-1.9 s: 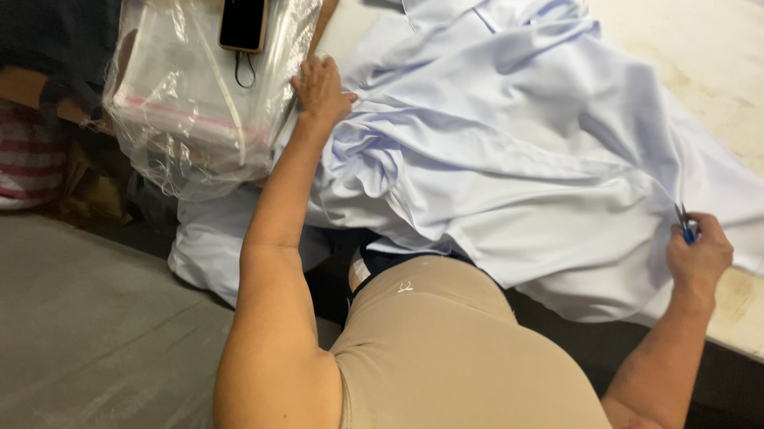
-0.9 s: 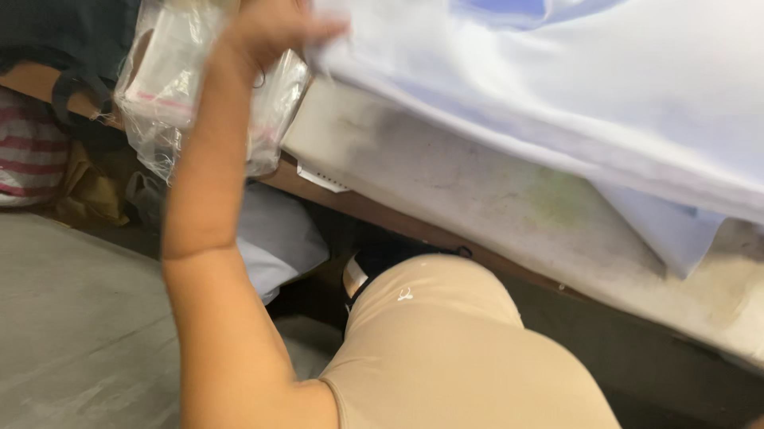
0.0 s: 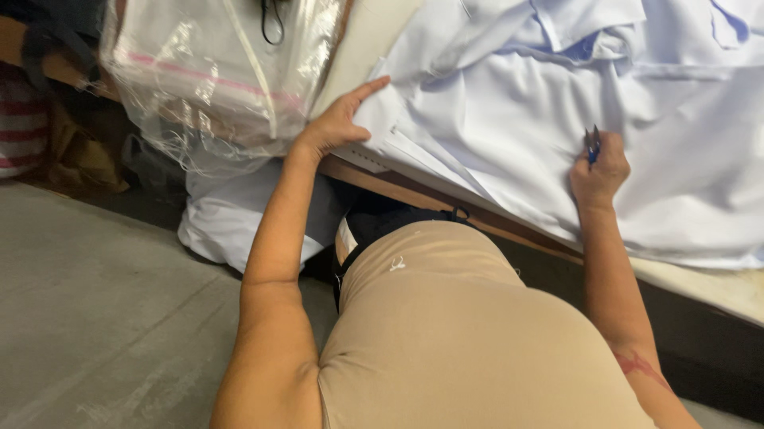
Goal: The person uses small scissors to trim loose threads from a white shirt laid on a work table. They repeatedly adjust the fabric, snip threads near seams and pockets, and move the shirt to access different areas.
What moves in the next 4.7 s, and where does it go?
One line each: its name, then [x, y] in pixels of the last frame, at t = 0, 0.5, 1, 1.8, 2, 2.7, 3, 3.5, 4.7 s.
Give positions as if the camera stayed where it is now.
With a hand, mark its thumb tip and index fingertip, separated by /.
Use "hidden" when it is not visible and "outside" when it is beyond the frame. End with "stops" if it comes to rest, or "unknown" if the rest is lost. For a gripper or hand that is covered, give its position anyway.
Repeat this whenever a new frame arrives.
white shirt: [573, 119] [566, 124] [576, 114] [589, 109] [596, 104] [590, 101] [606, 120] [619, 120] [674, 107]
small blue thread scissors: [592, 147] [599, 151] [591, 149] [388, 121] [383, 128] [436, 106] [475, 38] [509, 17] [502, 80]
left hand: [364, 138]/[387, 81] [377, 145]/[368, 131] [373, 140]/[379, 135] [358, 113]/[354, 118] [358, 114]/[355, 118] [290, 172]/[287, 162] [444, 111]/[426, 65] [442, 95]/[450, 80] [465, 56]/[461, 61]
right hand: [593, 151]/[593, 140] [602, 159]/[598, 148] [590, 157]/[593, 147] [381, 129]/[388, 119] [379, 134]/[390, 125] [418, 108]/[430, 92] [465, 37]/[466, 27] [492, 29]/[495, 24] [494, 80]/[507, 74]

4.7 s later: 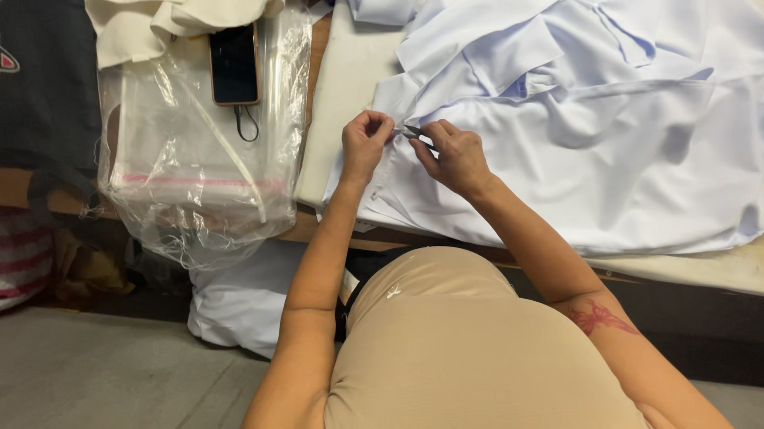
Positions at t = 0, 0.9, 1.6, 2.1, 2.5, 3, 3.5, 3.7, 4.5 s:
white shirt: [567, 131] [555, 124] [553, 129] [549, 132] [545, 135] [544, 135] [548, 128] [539, 128] [533, 146]
small blue thread scissors: [421, 136] [417, 128] [428, 132] [417, 137] [414, 139] [413, 139] [410, 135] [453, 109] [413, 116]
left hand: [390, 117]/[389, 122] [401, 126]/[399, 127] [396, 129]/[393, 130] [394, 129]/[391, 131] [392, 130]/[389, 134] [394, 131]/[390, 135] [393, 128]/[389, 132] [374, 135]/[370, 140] [386, 152]/[367, 121]
right hand: [414, 138]/[424, 131] [413, 134]/[426, 132] [422, 137]/[429, 133] [409, 141]/[422, 141] [410, 145]/[418, 144] [408, 143]/[420, 144] [408, 139]/[419, 142] [437, 111]/[444, 112] [402, 130]/[392, 117]

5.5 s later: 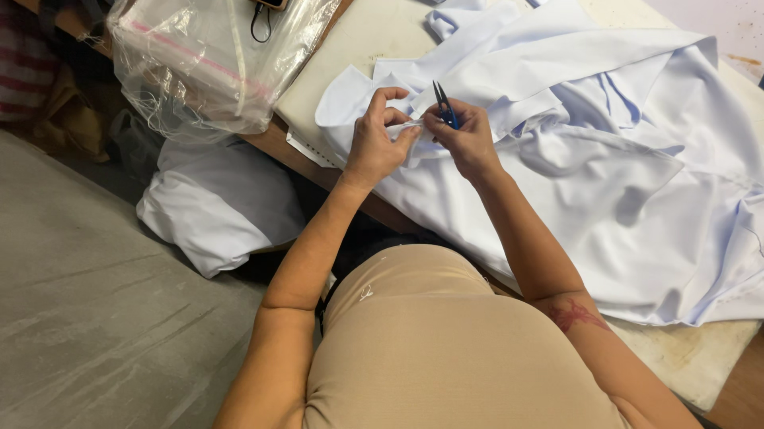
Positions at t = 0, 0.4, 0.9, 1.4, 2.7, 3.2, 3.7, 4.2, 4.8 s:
white shirt: [567, 161] [560, 154] [557, 144] [561, 151] [567, 150] [641, 178] [623, 185] [621, 198] [622, 174]
small blue thread scissors: [445, 107] [449, 124] [471, 139] [469, 122] [483, 145] [452, 140] [480, 146] [497, 166] [457, 153]
left hand: [420, 132]/[406, 94] [426, 135]/[405, 88] [423, 138]/[412, 94] [432, 142]/[415, 109] [431, 140]/[427, 114] [440, 143]/[442, 128] [455, 167]/[465, 159] [459, 165]/[481, 154] [433, 166]/[443, 165]
right hand: [427, 121]/[428, 118] [436, 119]/[435, 120] [437, 138]/[449, 128] [459, 120]/[455, 125] [453, 137]/[460, 126] [457, 146]/[456, 137] [470, 146]/[471, 154] [470, 164]/[479, 155] [448, 159]/[448, 158]

